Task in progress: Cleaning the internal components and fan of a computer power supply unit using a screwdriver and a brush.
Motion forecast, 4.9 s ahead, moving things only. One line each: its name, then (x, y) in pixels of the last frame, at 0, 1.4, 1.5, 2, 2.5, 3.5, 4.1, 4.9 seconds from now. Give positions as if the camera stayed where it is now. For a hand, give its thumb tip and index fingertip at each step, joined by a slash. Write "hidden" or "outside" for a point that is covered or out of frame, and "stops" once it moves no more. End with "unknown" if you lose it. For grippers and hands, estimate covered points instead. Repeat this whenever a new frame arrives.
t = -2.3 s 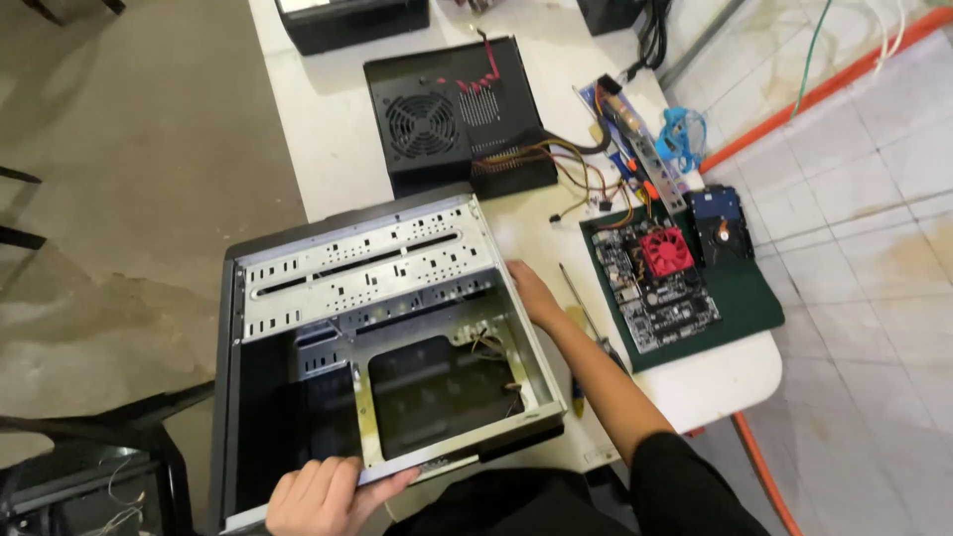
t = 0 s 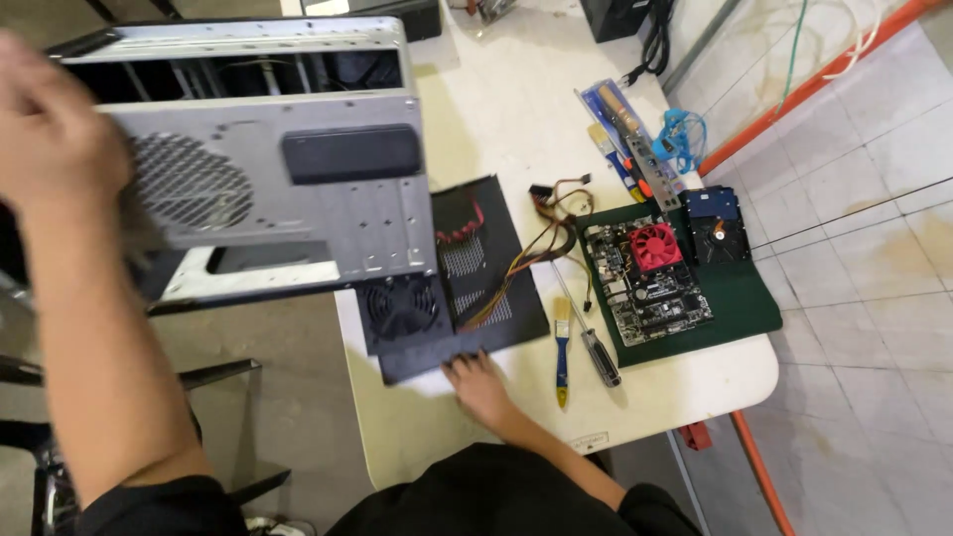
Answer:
open metal computer case: (246, 171) (398, 111) (397, 117) (408, 154) (371, 188) stops
black case side panel: (454, 280) (453, 347) (453, 347) (447, 341) stops
power supply unit with fan and wires: (404, 310) (401, 382) (400, 381) (401, 373) (401, 373) (401, 373) (402, 364) (411, 366)
coiled red SATA cable: (459, 231) (447, 293) (448, 293) (441, 300) stops
long screwdriver with dark translucent handle: (588, 337) (588, 337) (588, 337) (588, 337) (594, 337) (655, 362) (413, 429) (365, 357)
left hand: (36, 58)/(11, 37) (370, 146)/(372, 178) (373, 155)/(374, 188) (390, 188)/(385, 206) (373, 410)/(351, 399) (411, 414)/(405, 387) (388, 410)/(389, 396) (380, 337)/(380, 331)
right hand: (460, 389)/(440, 362) (454, 455)/(439, 444) (457, 456)/(440, 446) (543, 419)/(533, 402) (597, 366)/(611, 346) (730, 385)/(737, 367) (439, 438)/(462, 397) (362, 364)/(380, 329)

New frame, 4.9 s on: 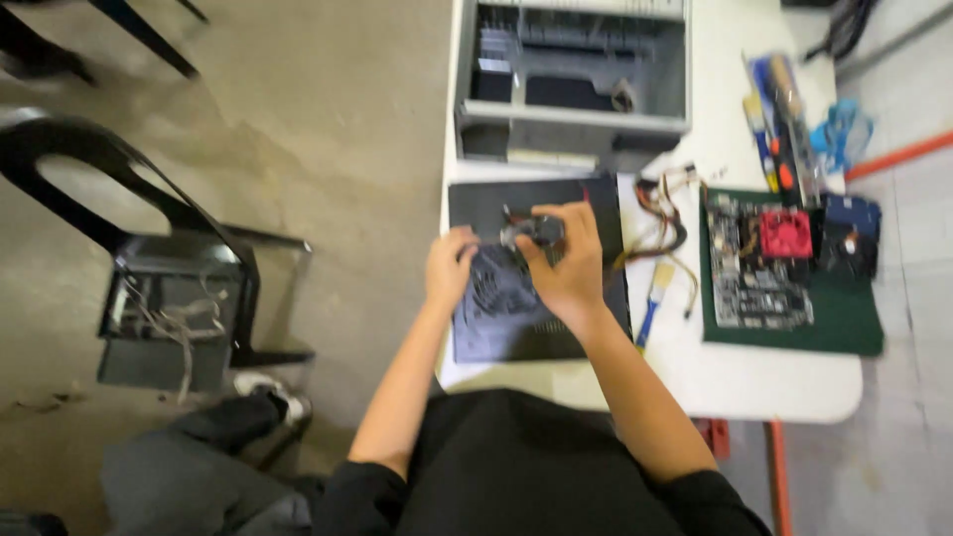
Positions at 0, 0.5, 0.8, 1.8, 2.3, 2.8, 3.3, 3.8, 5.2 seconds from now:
long screwdriver with dark translucent handle: (524, 234) (507, 229) (507, 225) (492, 246) (462, 201) (483, 215) (479, 215) hidden (474, 224)
left hand: (475, 245)/(478, 239) (479, 247)/(477, 240) (478, 245)/(474, 242) (463, 245)/(465, 239) (469, 244)/(465, 234) (465, 246)/(472, 239) (466, 247)/(470, 243) (465, 245)/(471, 242) (501, 225)/(499, 202)
right hand: (518, 239)/(535, 216) (493, 225)/(514, 205) (492, 223)/(518, 205) (481, 266)/(494, 236) (445, 223)/(458, 181) (492, 214)/(476, 201) (472, 207)/(478, 187) (477, 218)/(504, 165) (502, 217)/(491, 203)

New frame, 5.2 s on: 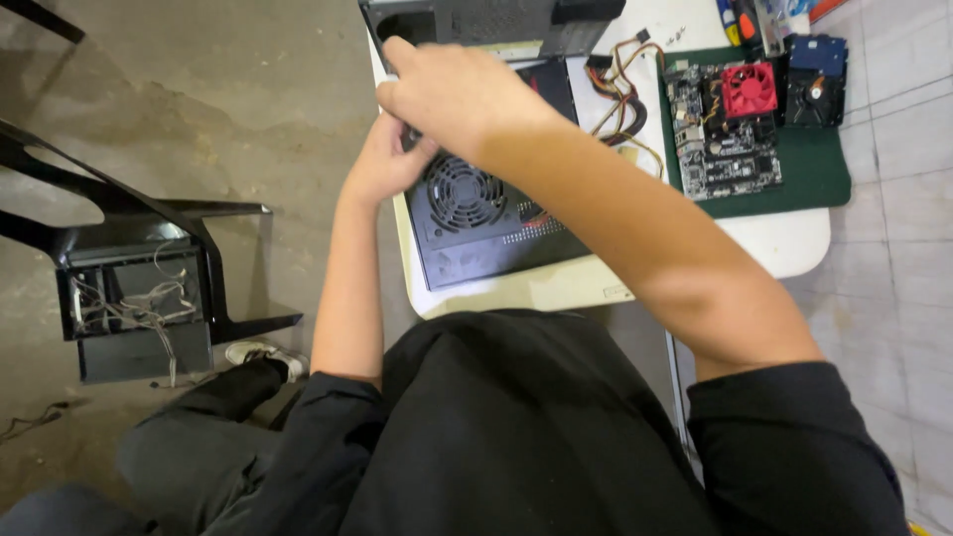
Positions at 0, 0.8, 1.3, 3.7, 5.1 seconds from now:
long screwdriver with dark translucent handle: (410, 137) hidden hidden hidden (447, 136)
left hand: (439, 132)/(434, 106) (435, 135)/(408, 87) (413, 206)/(388, 156) (431, 176)/(402, 133) (438, 188)/(410, 149)
right hand: (436, 120)/(420, 107) (431, 107)/(409, 102) (392, 117)/(395, 100) unknown

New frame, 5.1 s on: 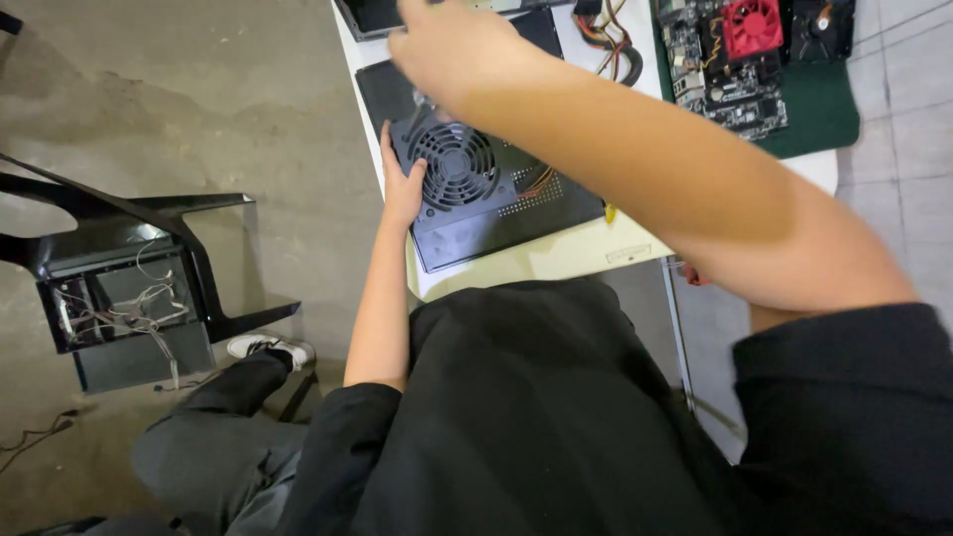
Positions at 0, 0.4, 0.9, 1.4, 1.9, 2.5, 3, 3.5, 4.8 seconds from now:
long screwdriver with dark translucent handle: (423, 104) (436, 133) (456, 175) (455, 183) hidden hidden hidden hidden (403, 237)
left hand: (420, 162)/(386, 122) (422, 161)/(386, 124) (423, 214)/(391, 162) (419, 217)/(392, 173) (427, 217)/(395, 171) (429, 213)/(398, 168) (413, 208)/(392, 170) (409, 205)/(398, 174) (409, 212)/(403, 173)
right hand: (436, 100)/(422, 60) (399, 98)/(397, 91) (485, 188)/(489, 156) (482, 195)/(493, 169) (450, 244)/(444, 239) (397, 214)/(405, 244) (396, 209)/(397, 237) (451, 192)/(443, 201) (400, 266)/(383, 222)

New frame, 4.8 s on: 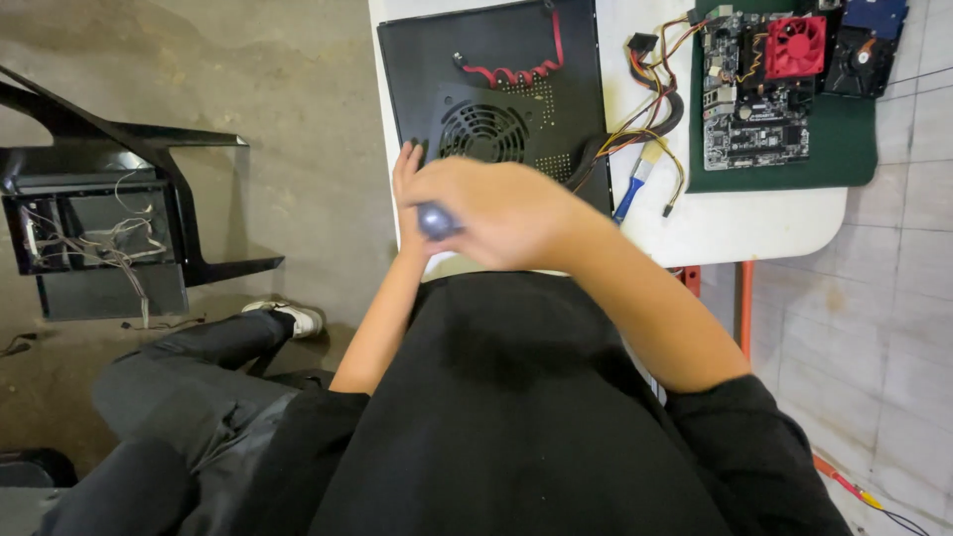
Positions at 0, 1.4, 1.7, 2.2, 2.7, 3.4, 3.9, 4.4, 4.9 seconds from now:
long screwdriver with dark translucent handle: (435, 222) (559, 182) (577, 197) (552, 240) (547, 226) (558, 208) (646, 142) (620, 92) (606, 104)
left hand: (425, 187)/(427, 146) (510, 196)/(507, 195) (512, 200)/(513, 196) (507, 205)/(508, 199) (502, 202)/(508, 195) (515, 205)/(510, 193) (531, 148)/(532, 136) (530, 115)/(534, 114) (498, 115)/(504, 106)
right hand: (427, 251)/(416, 202) (526, 169)/(569, 164) (547, 188)/(590, 190) (533, 241)/(564, 234) (503, 245)/(525, 235) (532, 198)/(556, 195) (668, 127)/(692, 112) (618, 65)/(644, 56) (576, 117)/(603, 91)

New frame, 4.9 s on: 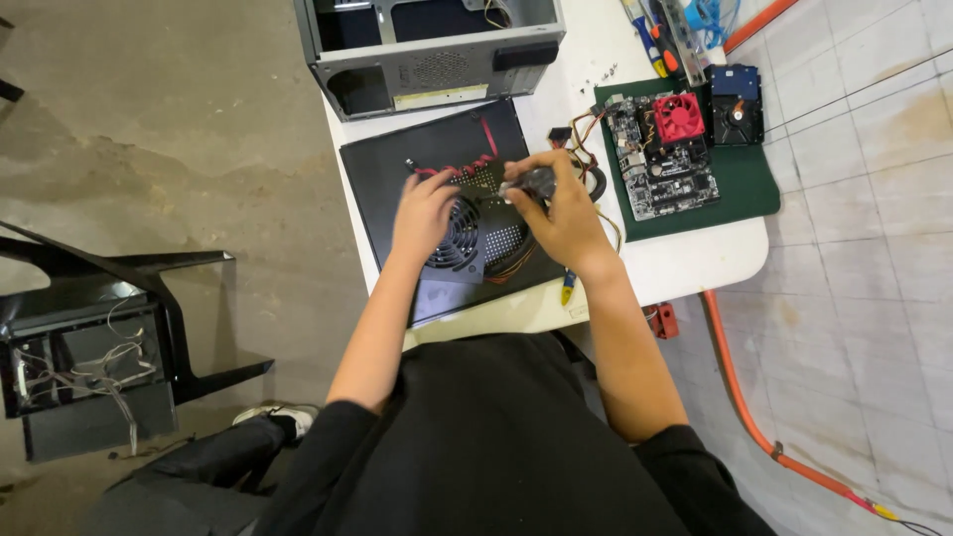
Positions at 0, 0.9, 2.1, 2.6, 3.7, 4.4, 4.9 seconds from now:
power supply unit with fan and wires: (448, 232) (440, 234) (441, 234) (446, 234) (441, 251) (454, 241) (464, 232)
long screwdriver with dark translucent handle: (523, 185) (503, 156) (531, 201) (549, 225) (573, 48) hidden hidden
paintbrush with blue and yellow handle: (570, 277) (570, 277) (570, 277) (570, 277) (570, 277) (585, 250) (614, 269)
left hand: (451, 203)/(455, 194) (407, 268)/(392, 250) (405, 267)/(393, 253) (405, 268)/(396, 258) (411, 292)/(398, 284) (425, 283)/(411, 276) (438, 281)/(419, 267)
right hand: (501, 198)/(518, 176) (490, 167)/(492, 140) (536, 210)/(547, 192) (553, 244)/(577, 227) (553, 82)/(573, 88) (578, 249)/(601, 239) (618, 296)/(622, 294)

